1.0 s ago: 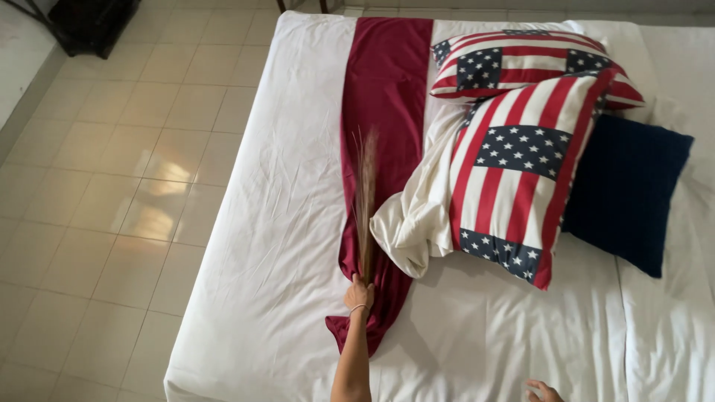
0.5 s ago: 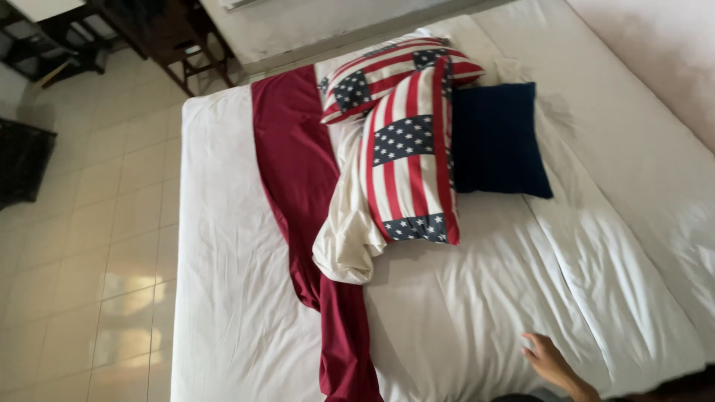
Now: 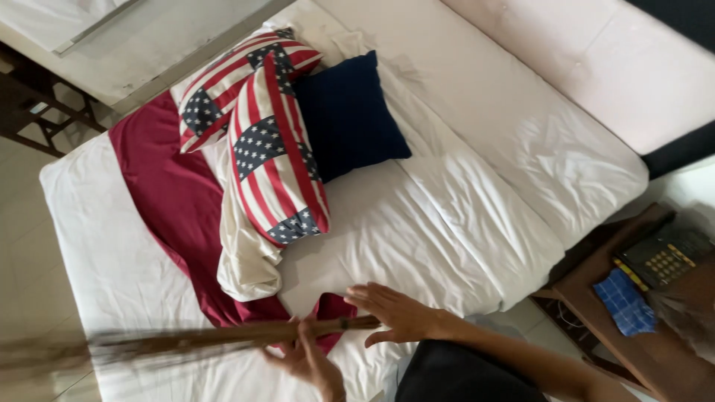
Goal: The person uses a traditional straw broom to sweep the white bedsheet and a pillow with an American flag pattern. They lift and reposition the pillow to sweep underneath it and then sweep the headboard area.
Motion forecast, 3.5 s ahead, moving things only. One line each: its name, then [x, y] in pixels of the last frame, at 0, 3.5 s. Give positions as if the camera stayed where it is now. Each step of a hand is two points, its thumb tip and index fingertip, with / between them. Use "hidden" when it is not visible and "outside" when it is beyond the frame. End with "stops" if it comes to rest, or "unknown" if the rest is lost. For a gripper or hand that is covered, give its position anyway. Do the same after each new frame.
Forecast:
straw broom: [207, 337] [537, 156]
right hand: [369, 340]/[352, 297] [563, 215]/[572, 219]

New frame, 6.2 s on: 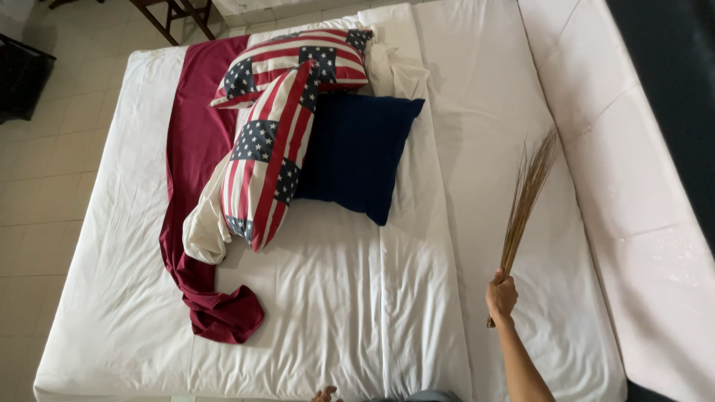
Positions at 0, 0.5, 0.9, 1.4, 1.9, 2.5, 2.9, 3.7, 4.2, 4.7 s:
straw broom: [517, 229] [467, 153] [456, 116] [467, 102] [465, 67] [491, 59] [506, 80] [552, 201] [527, 247] [498, 317]
right hand: [496, 270]/[495, 283] [468, 194]/[466, 210] [458, 147]/[456, 164] [468, 132]/[465, 148] [460, 93]/[457, 107] [477, 84]/[470, 94] [490, 117]/[484, 131] [530, 250]/[527, 268] [515, 302]/[519, 312] [497, 391]/[510, 399]

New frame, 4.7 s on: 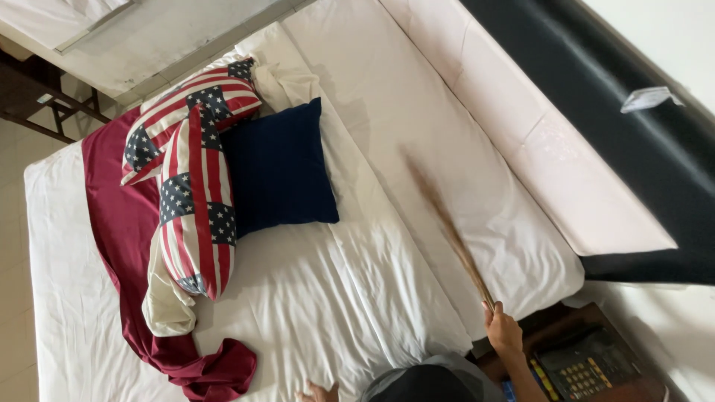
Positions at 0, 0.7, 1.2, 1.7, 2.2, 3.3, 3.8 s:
straw broom: [460, 248] [554, 315] [539, 352] outside outside outside [376, 350]
left hand: [341, 374]/[299, 373] [356, 368]/[325, 354] [363, 385]/[334, 368] outside outside outside outside
right hand: [485, 309]/[498, 310] [555, 389]/outside outside outside outside outside [432, 383]/[445, 381]

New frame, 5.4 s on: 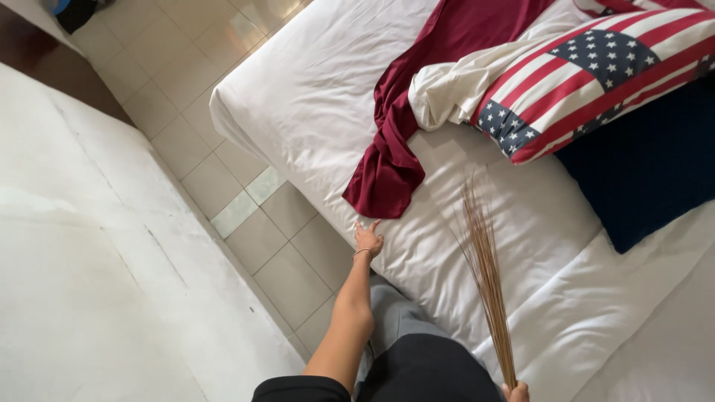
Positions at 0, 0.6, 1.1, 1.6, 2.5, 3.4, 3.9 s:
straw broom: hidden [476, 257] [419, 207] [376, 197] [426, 300] [501, 386] [486, 390]
maroon cloth bed runner: [408, 73] [431, 40] [430, 33] [415, 42] [421, 83] [447, 113] [411, 82]
left hand: [381, 237]/[379, 221] [372, 151]/[381, 149] [382, 118]/[392, 105] [364, 148]/[373, 136] [368, 208]/[363, 195] [436, 281]/[432, 267] [484, 332]/[481, 313]

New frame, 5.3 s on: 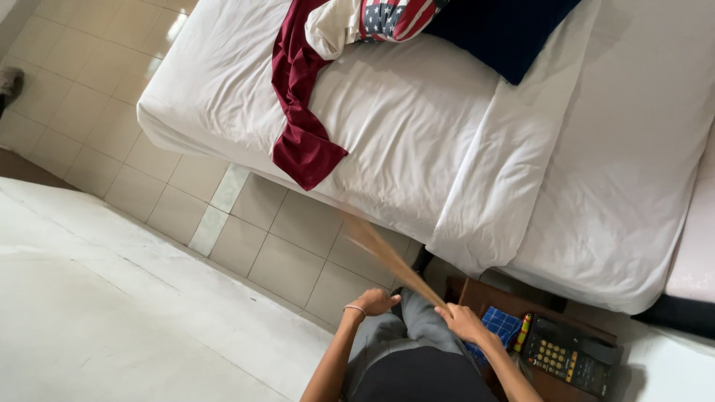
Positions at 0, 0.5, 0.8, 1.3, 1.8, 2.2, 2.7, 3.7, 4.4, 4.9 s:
straw broom: [402, 271] [493, 248] [391, 243] [413, 216] [425, 197] [515, 234] [555, 208] [536, 184] [577, 180] [605, 190]
left hand: [398, 300]/[381, 306] [467, 269]/[462, 272] [433, 278]/[433, 285] [423, 239]/[431, 248] [458, 231]/[450, 234] [496, 281]/[481, 280] [521, 244]/[515, 241] [493, 192]/[496, 188] [542, 184]/[542, 180] [547, 182]/[549, 180]
right hand: [438, 309]/[448, 324] [460, 281]/[448, 285] [418, 297]/[421, 303] [429, 262]/[427, 268] [461, 234]/[471, 255] [494, 274]/[484, 281] [501, 255]/[484, 247] [474, 212]/[465, 206] [479, 240]/[469, 231] [484, 259]/[475, 249]

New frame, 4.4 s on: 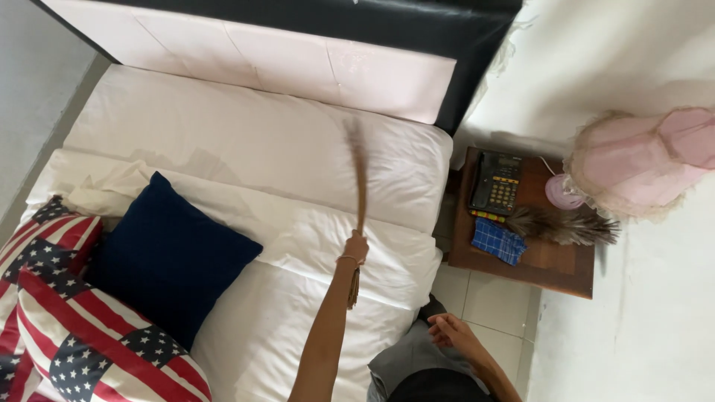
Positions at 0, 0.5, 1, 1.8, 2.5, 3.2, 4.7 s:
straw broom: [361, 212] [373, 200] [367, 228] [400, 206] [411, 233] [417, 238] [336, 189]
left hand: [366, 239]/[361, 237] [368, 242]/[365, 239] [375, 258]/[372, 259] [397, 238]/[392, 239] [428, 265]/[430, 273] [431, 260]/[433, 268] [394, 250]/[390, 252]
right hand: [440, 317]/[429, 321] [459, 313]/[446, 317] [455, 316]/[443, 320] [464, 314]/[452, 316] [436, 293]/[424, 312] [436, 310]/[431, 319] [400, 259]/[401, 258]

